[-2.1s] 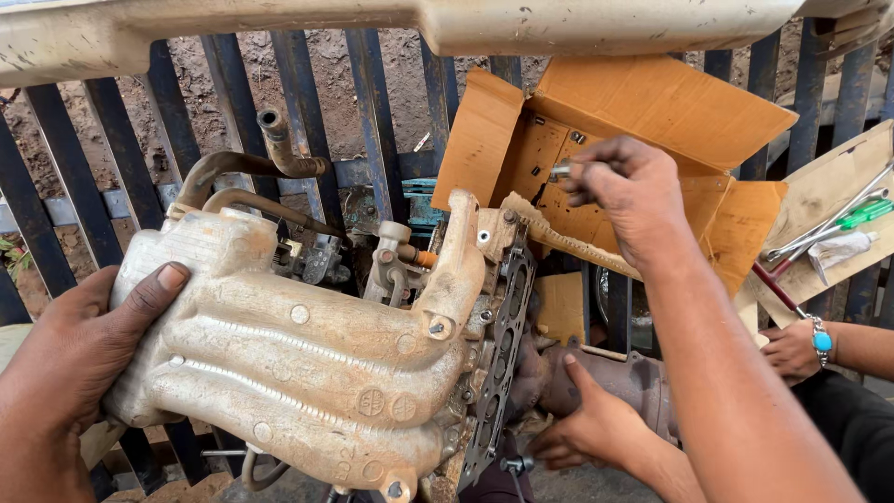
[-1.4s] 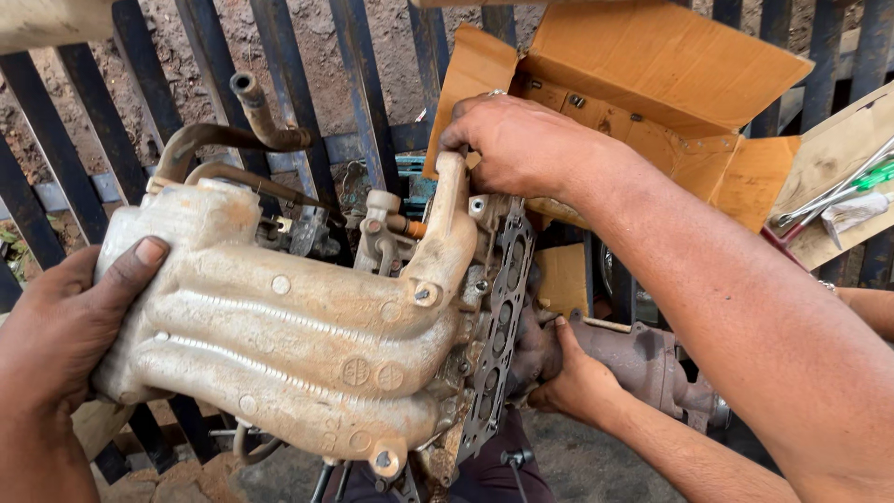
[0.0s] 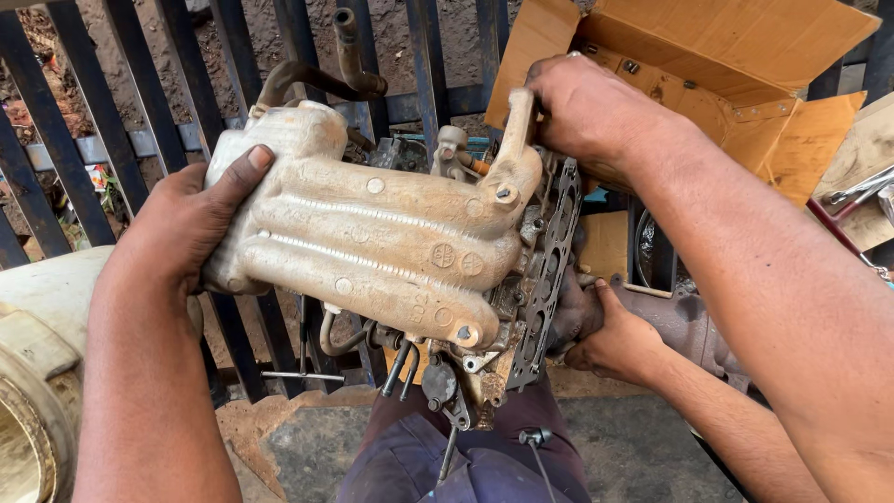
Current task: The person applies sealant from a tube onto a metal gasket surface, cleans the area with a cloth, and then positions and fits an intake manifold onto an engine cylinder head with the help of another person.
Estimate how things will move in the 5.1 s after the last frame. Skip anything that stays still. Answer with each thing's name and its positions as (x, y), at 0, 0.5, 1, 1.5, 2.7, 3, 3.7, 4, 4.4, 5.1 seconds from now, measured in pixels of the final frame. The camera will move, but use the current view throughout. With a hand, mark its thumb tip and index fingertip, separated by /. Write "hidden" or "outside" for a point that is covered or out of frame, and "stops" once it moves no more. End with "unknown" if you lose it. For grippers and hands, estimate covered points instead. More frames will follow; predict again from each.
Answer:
aluminium intake manifold with cylinder head: (374, 231) (345, 239) (340, 240) (343, 240) (342, 241) (341, 240) (342, 251) (337, 258) (347, 254) (347, 240)
small steel bolt: (611, 101) (611, 101) (611, 101) (611, 101) (611, 101) (611, 101) (611, 101) (611, 101) (643, 94) (535, 140)
left hand: (259, 154)/(231, 174) (247, 157)/(227, 187) (245, 159)/(217, 184) (248, 158)/(226, 181) (248, 157)/(219, 183) (249, 160)/(217, 183) (243, 167)/(223, 193) (242, 167)/(227, 194) (249, 166)/(224, 195) (250, 157)/(224, 184)
right hand: (541, 126)/(525, 109) (534, 120)/(518, 109) (536, 123)/(522, 115) (535, 130)/(519, 116) (535, 118)/(525, 114) (535, 122)/(521, 117) (644, 86)/(651, 77) (612, 118)/(630, 104) (618, 105)/(622, 88) (547, 160)/(538, 142)

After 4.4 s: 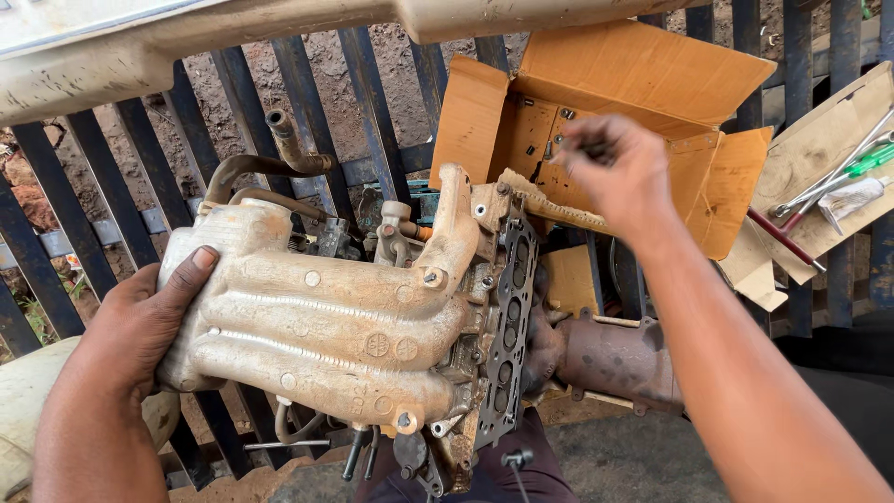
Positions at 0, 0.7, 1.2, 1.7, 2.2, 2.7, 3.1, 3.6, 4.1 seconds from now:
small steel bolt: (573, 147) (480, 197) hidden hidden hidden hidden hidden hidden hidden
right hand: (552, 158)/(555, 142) (493, 215)/(483, 199) (485, 201)/(487, 183) (490, 200)/(484, 182) (490, 203)/(480, 184) (479, 207)/(475, 188) (485, 205)/(479, 184) stops

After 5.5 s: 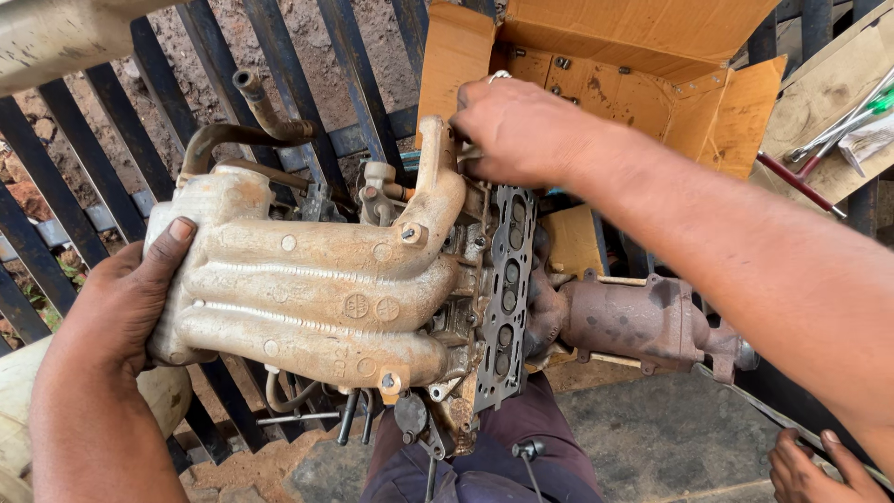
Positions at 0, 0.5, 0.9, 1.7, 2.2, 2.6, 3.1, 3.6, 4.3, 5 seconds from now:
aluminium intake manifold with cylinder head: (298, 286) (305, 279) (312, 291) (332, 255) (338, 226) (336, 227) (334, 223) (331, 228) (327, 230) (333, 222)
small steel bolt: hidden hidden (545, 103) (575, 111) (491, 385) (472, 351) (481, 358) hidden hidden hidden
left hand: (184, 225)/(172, 253) (190, 222)/(181, 251) (192, 227)/(186, 249) (206, 220)/(197, 242) (221, 190)/(210, 212) (219, 186)/(215, 205) (216, 185)/(213, 193) (205, 185)/(214, 188) (201, 186)/(219, 185) (207, 180)/(221, 180)
right hand: (475, 162)/(476, 142) (483, 161)/(487, 141) (582, 72)/(586, 62) (568, 129)/(577, 114) (465, 380)/(460, 359) (468, 363)/(470, 338) (459, 356)/(472, 340) (461, 358)/(478, 333) (465, 352)/(490, 330) (457, 355)/(478, 337)

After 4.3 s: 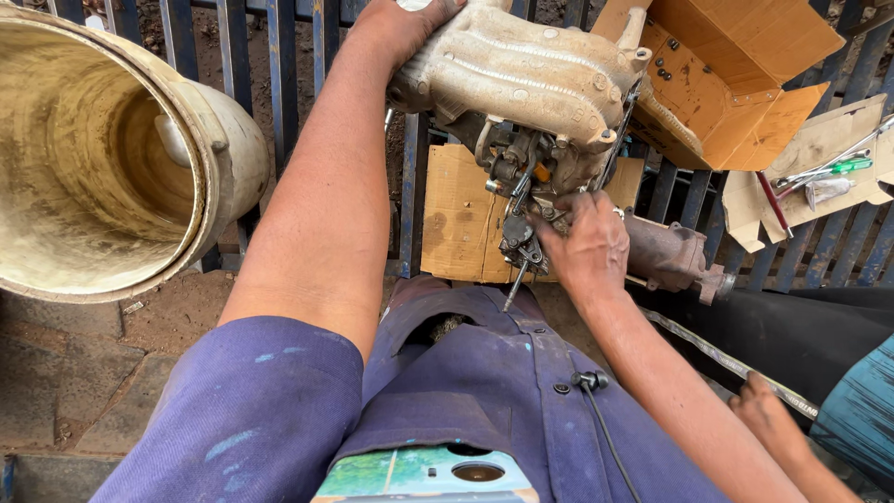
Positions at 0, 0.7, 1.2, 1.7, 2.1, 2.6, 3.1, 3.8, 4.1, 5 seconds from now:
aluminium intake manifold with cylinder head: (517, 67) (515, 67) (516, 68) (513, 67) (502, 71) (475, 78) (503, 72) (487, 81) (473, 90) (454, 104)
small steel nut: (668, 75) (668, 75) (668, 75) (668, 75) (668, 75) (668, 75) (668, 75) (668, 75) (668, 75) (591, 127)
left hand: outside/(436, 0) outside outside/(432, 1) outside/(413, 13) (455, 3)/(420, 22) outside/(383, 51) outside/(397, 30) (452, 0)/(386, 38) (435, 2)/(383, 45) (418, 11)/(361, 52)
right hand: (539, 225)/(563, 215) (539, 220)/(558, 212) (540, 223)/(563, 216) (538, 226)/(558, 217) (547, 222)/(559, 216) (528, 226)/(545, 208) (535, 220)/(552, 209) (533, 221)/(554, 216) (681, 121)/(684, 125) (600, 138)/(601, 120)

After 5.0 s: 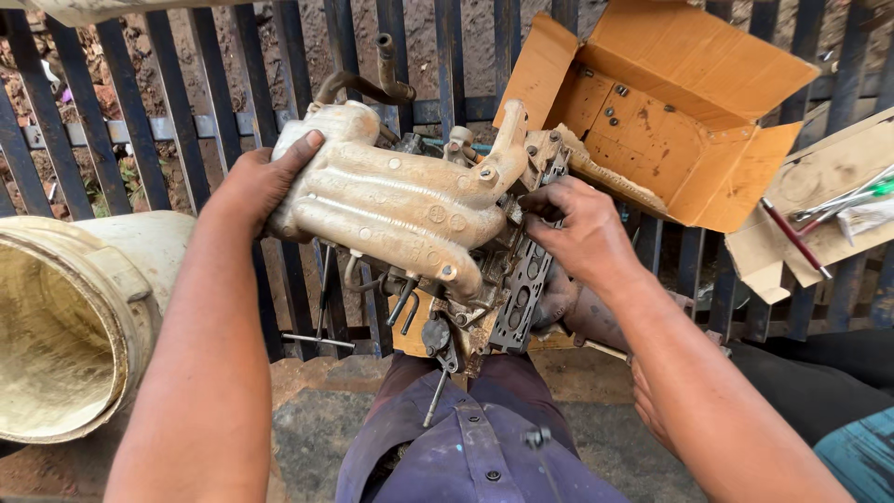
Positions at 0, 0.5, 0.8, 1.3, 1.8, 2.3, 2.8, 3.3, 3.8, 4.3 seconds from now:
aluminium intake manifold with cylinder head: (388, 198) (399, 186) (399, 179) (399, 181) (399, 180) (394, 188) (380, 213) (385, 207) (400, 178) (408, 171)
small steel nut: (613, 122) (613, 122) (613, 122) (613, 122) (613, 122) (613, 122) (613, 122) (586, 176) (505, 254) (514, 249)
left hand: (320, 134)/(298, 164) (332, 122)/(302, 153) (334, 121)/(298, 152) (334, 121)/(296, 150) (331, 125)/(293, 154) (325, 129)/(295, 162) (309, 139)/(277, 166) (311, 139)/(279, 167) (333, 122)/(305, 152) (341, 116)/(309, 152)
right hand: (531, 220)/(530, 201) (531, 210)/(536, 194) (533, 209)/(535, 194) (528, 209)/(537, 193) (527, 216)/(535, 207) (525, 217)/(539, 210) (603, 122)/(626, 109) (577, 171)/(582, 157) (512, 274)/(515, 245) (513, 263)/(520, 238)

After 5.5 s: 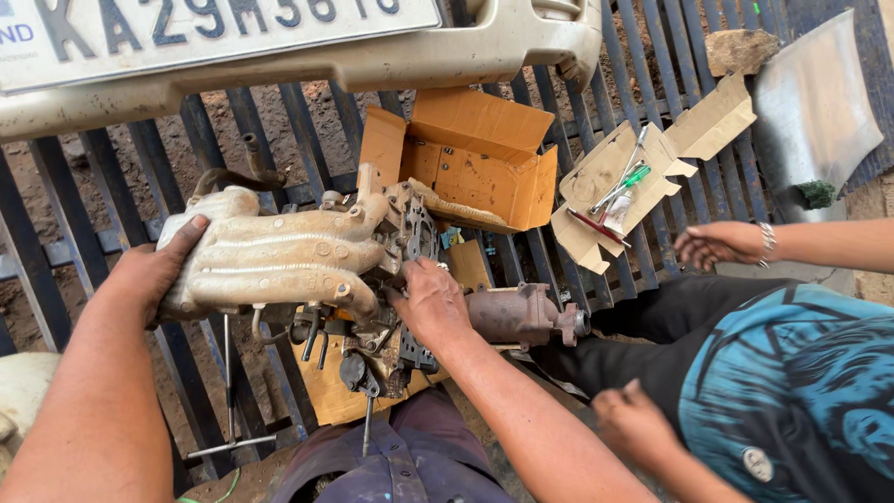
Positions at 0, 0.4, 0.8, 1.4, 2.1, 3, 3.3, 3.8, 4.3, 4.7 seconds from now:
aluminium intake manifold with cylinder head: (277, 254) (277, 253) (279, 255) (276, 259) (261, 281) (209, 337) (222, 325) (260, 303) (260, 285) (268, 268)
small steel nut: (448, 151) (448, 151) (448, 151) (448, 151) (448, 151) (448, 151) (448, 151) (439, 173) (369, 253) hidden
left hand: (207, 213)/(182, 261) (205, 216)/(182, 261) (206, 216)/(183, 259) (203, 219)/(173, 261) (183, 231)/(162, 270) (122, 270)/(111, 301) (142, 256)/(129, 291) (163, 250)/(151, 282) (185, 227)/(152, 269) (192, 219)/(176, 260)
right hand: (392, 299)/(402, 279) (393, 298)/(404, 282) (395, 301)/(406, 275) (391, 304)/(403, 282) (383, 312)/(396, 283) (575, 219)/(597, 206) (527, 179)/(530, 169) (429, 170)/(436, 160) (386, 260)/(374, 248) (372, 254)/(377, 244)

